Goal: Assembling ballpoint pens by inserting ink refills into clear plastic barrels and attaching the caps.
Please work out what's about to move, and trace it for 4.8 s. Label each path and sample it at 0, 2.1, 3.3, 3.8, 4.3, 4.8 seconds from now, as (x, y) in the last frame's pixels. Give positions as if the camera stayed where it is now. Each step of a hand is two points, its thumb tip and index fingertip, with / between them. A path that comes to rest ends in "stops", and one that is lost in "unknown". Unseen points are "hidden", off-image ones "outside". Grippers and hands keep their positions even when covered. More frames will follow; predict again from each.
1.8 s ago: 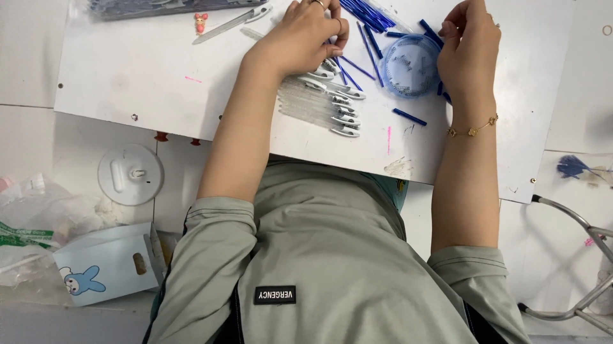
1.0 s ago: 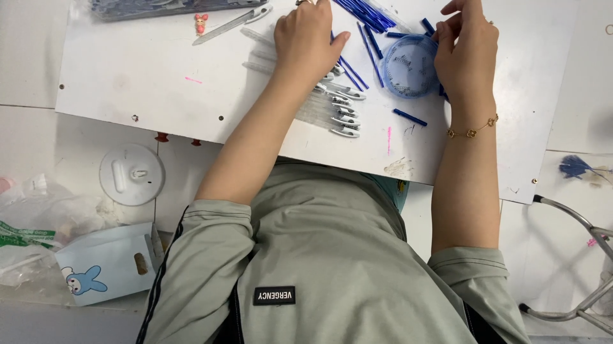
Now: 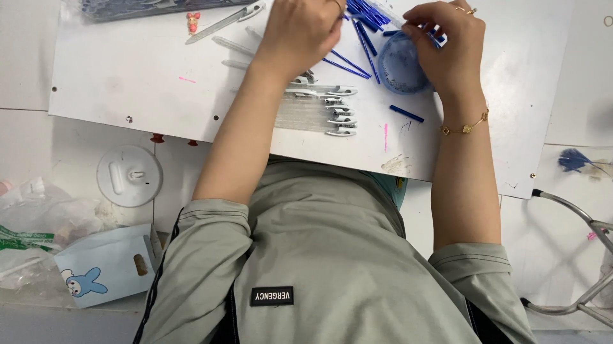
thin blue ink refill: (345, 16) (430, 5) (393, 13) (391, 24) hidden hidden
short dark blue tube: (367, 38) (367, 38) (345, 12) (362, 22) hidden hidden
left hand: (333, 17)/(330, 17) (359, 26)/(363, 20) (357, 15)/(350, 9) (356, 22)/(353, 20) outside outside
right hand: (411, 26)/(407, 20) (438, 7)/(430, 11) (435, 13)/(429, 17) (409, 19)/(405, 22) (395, 34)/(387, 31) (341, 70)/(340, 71)

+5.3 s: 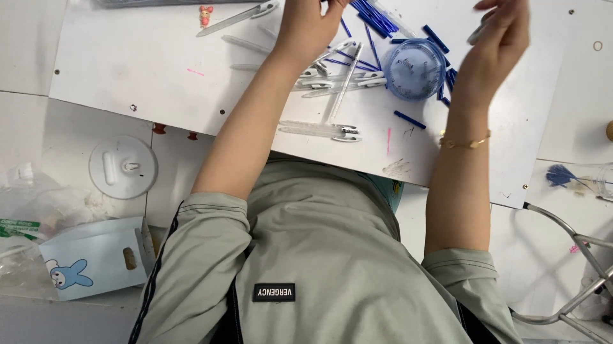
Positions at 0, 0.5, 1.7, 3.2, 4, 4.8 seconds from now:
thin blue ink refill: hidden (394, 4) (427, 39) hidden hidden hidden
short dark blue tube: hidden (349, 9) (392, 38) hidden hidden hidden
clear pen barrel with white cap: (482, 29) (505, 12) (424, 39) hidden hidden hidden
left hand: outside (366, 10)/(373, 3) (399, 46)/(417, 5) (337, 18)/(330, 21) (330, 20)/(346, 17) (325, 23)/(336, 14)
right hand: (516, 3)/(483, 14) outside/(473, 21) (381, 37)/(375, 36) (406, 66)/(398, 47) (421, 53)/(402, 39) (411, 43)/(416, 38)

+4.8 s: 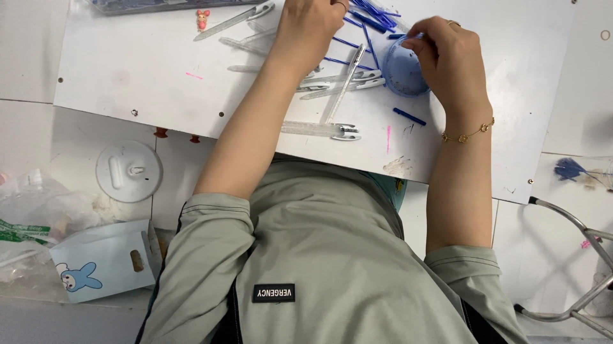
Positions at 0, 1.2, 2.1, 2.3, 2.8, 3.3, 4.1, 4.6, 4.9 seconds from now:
thin blue ink refill: hidden (371, 12) outside outside outside (375, 8) (451, 23) (439, 31) (432, 32)
left hand: (322, 22)/(332, 13) outside/(360, 0) unknown
right hand: (409, 39)/(414, 34) (397, 34)/(390, 34) (398, 31)/(396, 32) (401, 29)/(397, 30) (402, 28)/(396, 30) (389, 37)/(388, 36) (410, 24)/(412, 25) (393, 34)/(397, 32) (438, 18)/(395, 32)

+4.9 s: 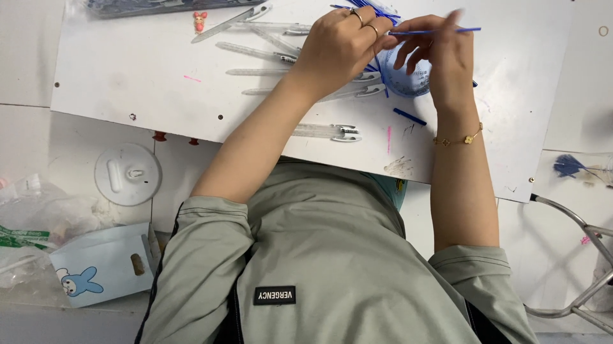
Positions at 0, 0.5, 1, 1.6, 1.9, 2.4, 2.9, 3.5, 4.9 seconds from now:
thin blue ink refill: (434, 32) (437, 43) (404, 24) (393, 19) (380, 9) (384, 14) (377, 19) (389, 13) (395, 28)
short dark blue tube: hidden hidden hidden (482, 35) (442, 2) (425, 9) (443, 15) (428, 12) (420, 27)
left hand: (394, 35)/(384, 30) (392, 44)/(390, 42) (379, 19)/(379, 27) (376, 20)/(367, 26) (367, 14)/(361, 11) (368, 19)/(362, 18) (359, 21)/(354, 23) (365, 14)/(358, 17) (384, 35)/(376, 25)
right hand: (440, 18)/(396, 32) (426, 28)/(381, 20) (460, 47)/(458, 22) (495, 43)/(489, 34) (451, 7)/outside (432, 14)/(415, 3) (448, 16)/(433, 5) (439, 13)/(420, 2) (415, 31)/(415, 0)

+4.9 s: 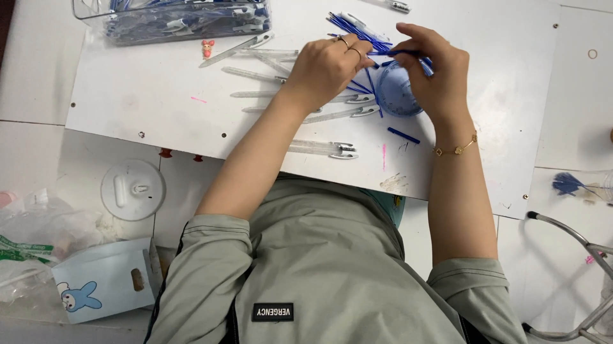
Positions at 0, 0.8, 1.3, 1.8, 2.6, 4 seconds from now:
short dark blue tube: (406, 53) (395, 64) hidden hidden hidden hidden
clear pen barrel with white cap: (368, 62) (370, 66) outside hidden hidden hidden
thin blue ink refill: hidden hidden (344, 76) (344, 76) (356, 83) (357, 25)
left hand: (373, 59)/(366, 50) (379, 52)/(383, 54) outside unknown
right hand: (402, 55)/(399, 29) (414, 64)/outside (419, 44)/(412, 17) (368, 86)/(374, 74) (390, 97)/(396, 79) (385, 69)/(387, 65)

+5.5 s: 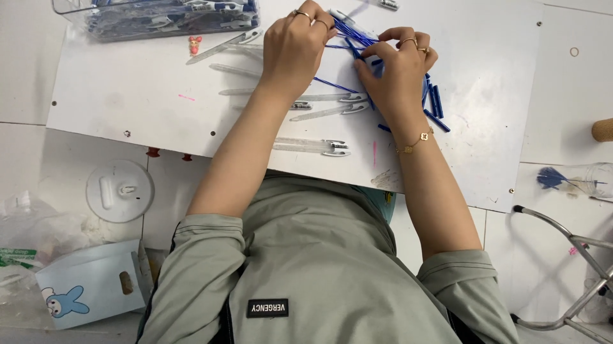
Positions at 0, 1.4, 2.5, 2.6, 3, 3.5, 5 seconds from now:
thin blue ink refill: (337, 34) (347, 37) (384, 22) (382, 23) (373, 25) (362, 36) hidden
short dark blue tube: (355, 52) (388, 38) (404, 28) (412, 27) (404, 33) (397, 38) hidden
clear pen barrel with white cap: hidden hidden hidden hidden (287, 44) (306, 38) hidden
left hand: (334, 28)/(324, 26) (289, 44)/(302, 48) unknown
right hand: (357, 61)/(363, 55) (408, 38)/(398, 33) (413, 34)/(413, 29) (418, 30)/(420, 23) (414, 35)/(415, 30) (411, 40)/(408, 34) (382, 61)/(381, 44)

